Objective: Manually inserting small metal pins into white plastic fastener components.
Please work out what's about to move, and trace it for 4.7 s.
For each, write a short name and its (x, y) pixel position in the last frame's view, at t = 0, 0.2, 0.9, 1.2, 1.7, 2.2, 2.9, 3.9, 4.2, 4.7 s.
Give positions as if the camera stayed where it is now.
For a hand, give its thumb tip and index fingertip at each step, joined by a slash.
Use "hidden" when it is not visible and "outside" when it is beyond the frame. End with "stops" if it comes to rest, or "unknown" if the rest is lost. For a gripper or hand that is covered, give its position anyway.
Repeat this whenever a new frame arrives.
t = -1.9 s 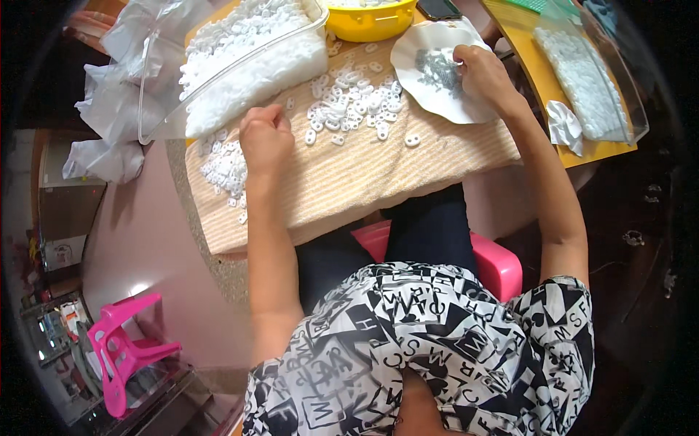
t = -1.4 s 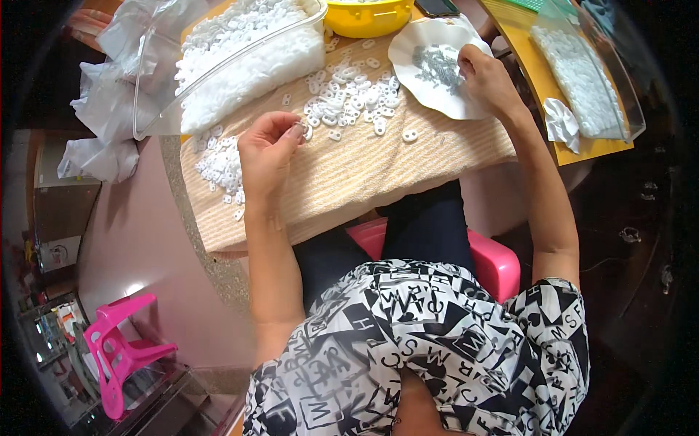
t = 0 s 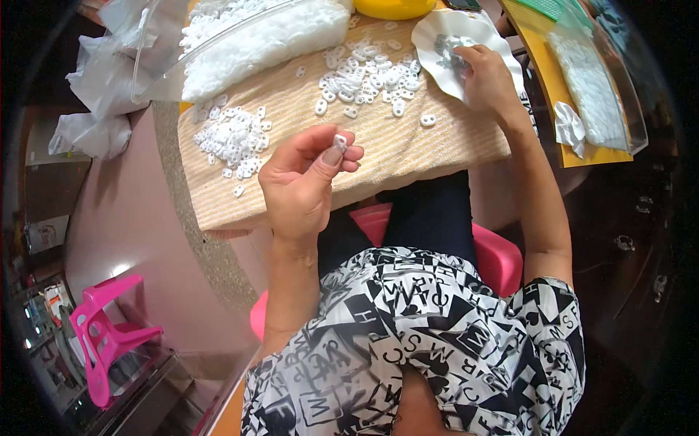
flat white plastic fastener insert: (340, 142) (338, 142) (324, 148) (327, 143) (328, 141) (343, 150) (355, 154) (362, 161) (364, 163) (368, 166)
oval white plastic fastener housing: hidden hidden hidden hidden (386, 89) (377, 138) (372, 150) (381, 147) (379, 151) (374, 156)
left hand: (337, 151)/(334, 127) (337, 148)/(336, 133) (321, 154)/(316, 138) (325, 147)/(320, 134) (327, 150)/(323, 133) (341, 158)/(337, 142) (352, 161)/(352, 146) (360, 166)/(354, 151) (359, 167)/(356, 154) (365, 171)/(357, 154)
right hand: (466, 67)/(458, 50) (472, 64)/(463, 55) (470, 59)/(465, 52) (425, 76)/(416, 69) (391, 89)/(390, 83) (385, 141)/(374, 133) (376, 156)/(367, 145) (389, 149)/(379, 140) (388, 155)/(378, 142) (384, 163)/(375, 150)

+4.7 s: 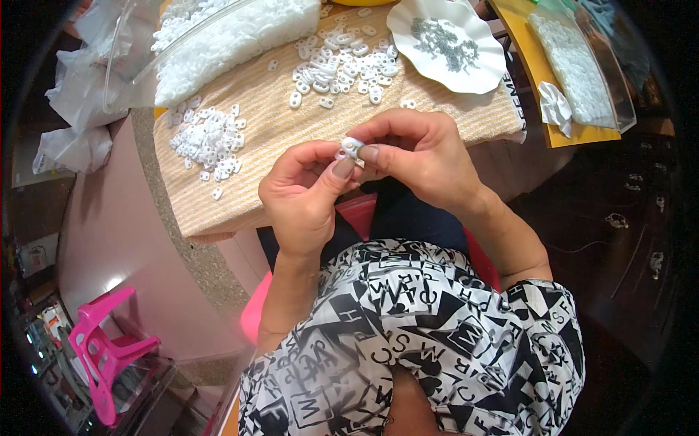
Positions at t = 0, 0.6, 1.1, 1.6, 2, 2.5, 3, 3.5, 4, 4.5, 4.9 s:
flat white plastic fastener insert: (347, 157) (354, 179) (358, 184) (350, 168) (351, 175) (358, 191) (354, 183) (350, 171) (344, 157) (349, 160) (348, 163)
oval white plastic fastener housing: (353, 146) (358, 170) (361, 174) (354, 157) (355, 164) (360, 181) (356, 177) (352, 160) (349, 151) (354, 154) (353, 157)
left hand: (345, 162)/(336, 144) (365, 189)/(350, 164) (370, 184)/(355, 172) (361, 179)/(345, 153) (359, 186)/(348, 147) (370, 195)/(355, 171) (369, 194)/(352, 168) (355, 181)/(344, 144) (339, 165)/(330, 149) (353, 169)/(342, 146) (353, 170)/(340, 151)
right hand: (364, 153)/(353, 140) (366, 172)/(360, 163) (367, 175)/(363, 172) (362, 156)/(354, 152) (367, 162)/(364, 154) (370, 177)/(368, 174) (362, 179)/(364, 176) (365, 158)/(355, 152) (363, 156)/(346, 137) (364, 157)/(345, 139) (363, 161)/(345, 144)

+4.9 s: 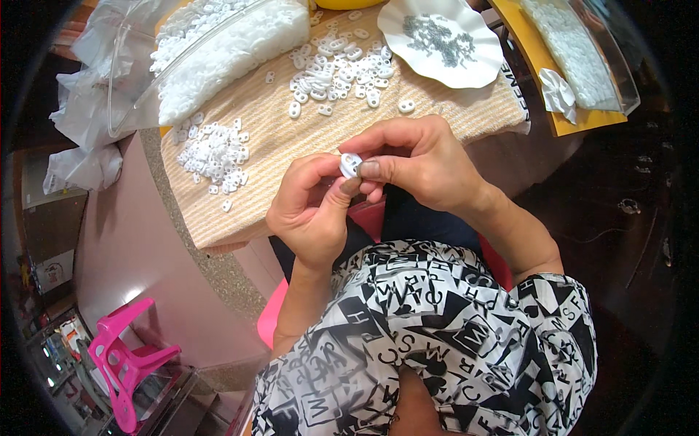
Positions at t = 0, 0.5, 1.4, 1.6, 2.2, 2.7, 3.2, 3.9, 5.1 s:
flat white plastic fastener insert: (347, 170) (354, 182) (352, 190) (355, 195) (355, 189) outside hidden hidden hidden
oval white plastic fastener housing: (352, 163) (356, 172) (353, 181) (354, 186) (355, 179) outside hidden hidden hidden
flat white plastic fastener insert: (270, 76) (270, 76) (270, 76) (270, 76) (270, 76) (270, 76) (270, 76) (269, 76) (291, 142)
left hand: (353, 176)/(338, 159) (360, 198)/(351, 156) (364, 203)/(349, 163) (368, 202)/(349, 170) (366, 201)/(347, 160) (343, 168)/(327, 141) (278, 136)/(275, 127) (269, 78)/(267, 76) (292, 148)/(289, 135)
right hand: (362, 167)/(344, 151) (370, 173)/(367, 166) (369, 179)/(366, 174) (370, 184)/(366, 181) (371, 176)/(366, 171) outside (434, 3)/outside (450, 37)/(446, 36) (430, 33)/(421, 24)

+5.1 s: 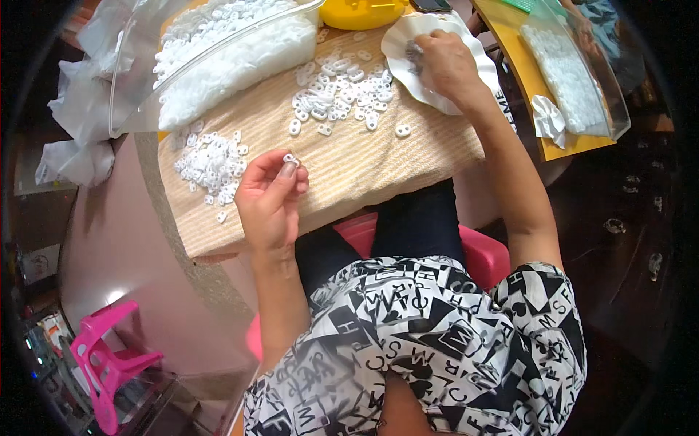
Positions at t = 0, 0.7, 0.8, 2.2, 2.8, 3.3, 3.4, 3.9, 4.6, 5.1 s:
flat white plastic fastener insert: (291, 160) (323, 171) (325, 171) (326, 172) (341, 180) (349, 186) (351, 187) (355, 191) (361, 199) (350, 182)
small metal spring pin: hidden (438, 62) (441, 63) hidden (424, 82) (364, 177) (362, 182) (363, 185) (365, 196) (358, 180)
left hand: (290, 165)/(287, 152) (316, 172)/(314, 162) (316, 173)/(315, 164) (318, 174)/(320, 167) (333, 182)/(334, 173) (346, 190)/(344, 174) (348, 192)/(346, 174) (352, 196)/(350, 177) (359, 201)/(359, 191) (346, 185)/(343, 170)
right hand: (429, 58)/(421, 48) (444, 60)/(438, 58) (446, 61)/(440, 60) (437, 45)/(428, 41) (427, 75)/(421, 83) (373, 173)/(370, 161) (371, 179)/(368, 165) (371, 185)/(370, 172) (376, 193)/(376, 182) (374, 177)/(367, 164)

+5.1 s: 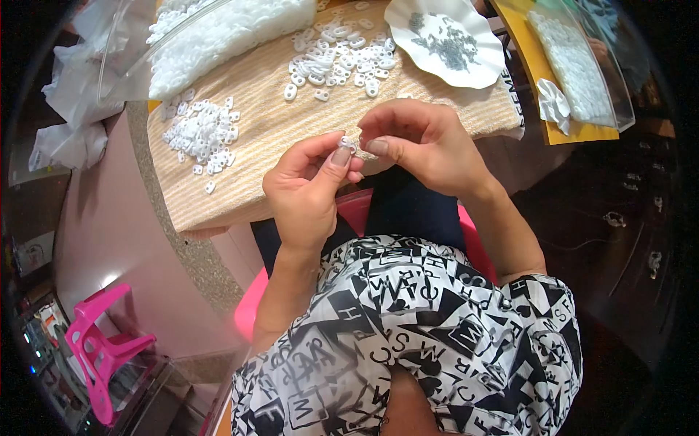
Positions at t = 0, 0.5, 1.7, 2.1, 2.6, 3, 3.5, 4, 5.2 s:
flat white plastic fastener insert: (348, 145) (352, 154) (260, 129) (274, 131) (346, 148) (349, 150) (353, 154) (355, 155) (362, 177)
oval white plastic fastener housing: (291, 92) (291, 92) hidden (295, 87) (367, 130) (371, 132) (370, 140) (368, 143) (368, 164)
left hand: (343, 150)/(341, 135) (350, 158)/(348, 147) (261, 136)/(257, 122) (276, 138)/(273, 120) (340, 154)/(344, 135) (346, 156)/(347, 136) (352, 158)/(350, 139) (352, 161)/(351, 141) (368, 188)/(364, 146)
right hand: (374, 142)/(367, 128) (365, 152)/(366, 150) (307, 94)/(302, 92) (307, 91)/(301, 90) (375, 135)/(358, 120) (380, 141)/(366, 125) (378, 146)/(364, 130) (378, 146)/(363, 132) (374, 164)/(372, 164)

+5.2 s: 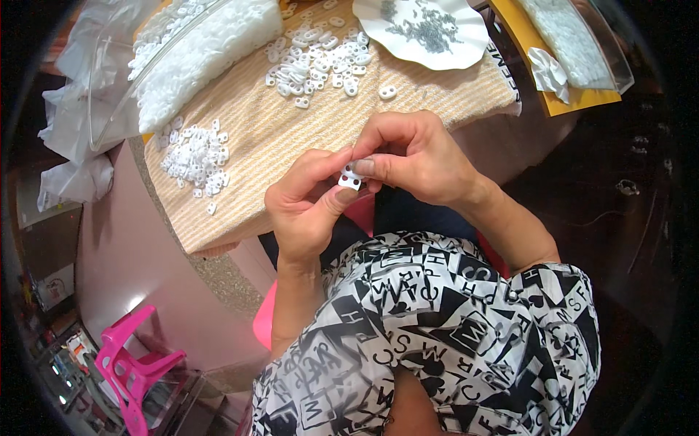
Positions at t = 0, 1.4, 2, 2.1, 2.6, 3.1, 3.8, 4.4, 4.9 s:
flat white plastic fastener insert: (349, 182) (337, 153) (331, 157) (331, 158) (336, 160) (341, 164) (347, 180) (353, 206) (356, 204)
oval white plastic fastener housing: (352, 169) (353, 135) (353, 135) (352, 138) (349, 146) (345, 155) (350, 169) (355, 195) (357, 195)
left hand: (356, 193)/(347, 150) (333, 157)/(331, 142) (324, 158)/(323, 150) (324, 159)/(322, 150) (330, 161)/(327, 153) (335, 167)/(331, 158) (354, 189)/(344, 148) (362, 215)/(348, 182) (365, 212)/(349, 185)
right hand: (359, 167)/(358, 167) (361, 133)/(350, 132) (361, 137)/(349, 129) (360, 143)/(348, 132) (357, 151)/(346, 141) (357, 158)/(344, 149) (362, 168)/(360, 162) (362, 198)/(368, 192) (362, 199)/(371, 192)

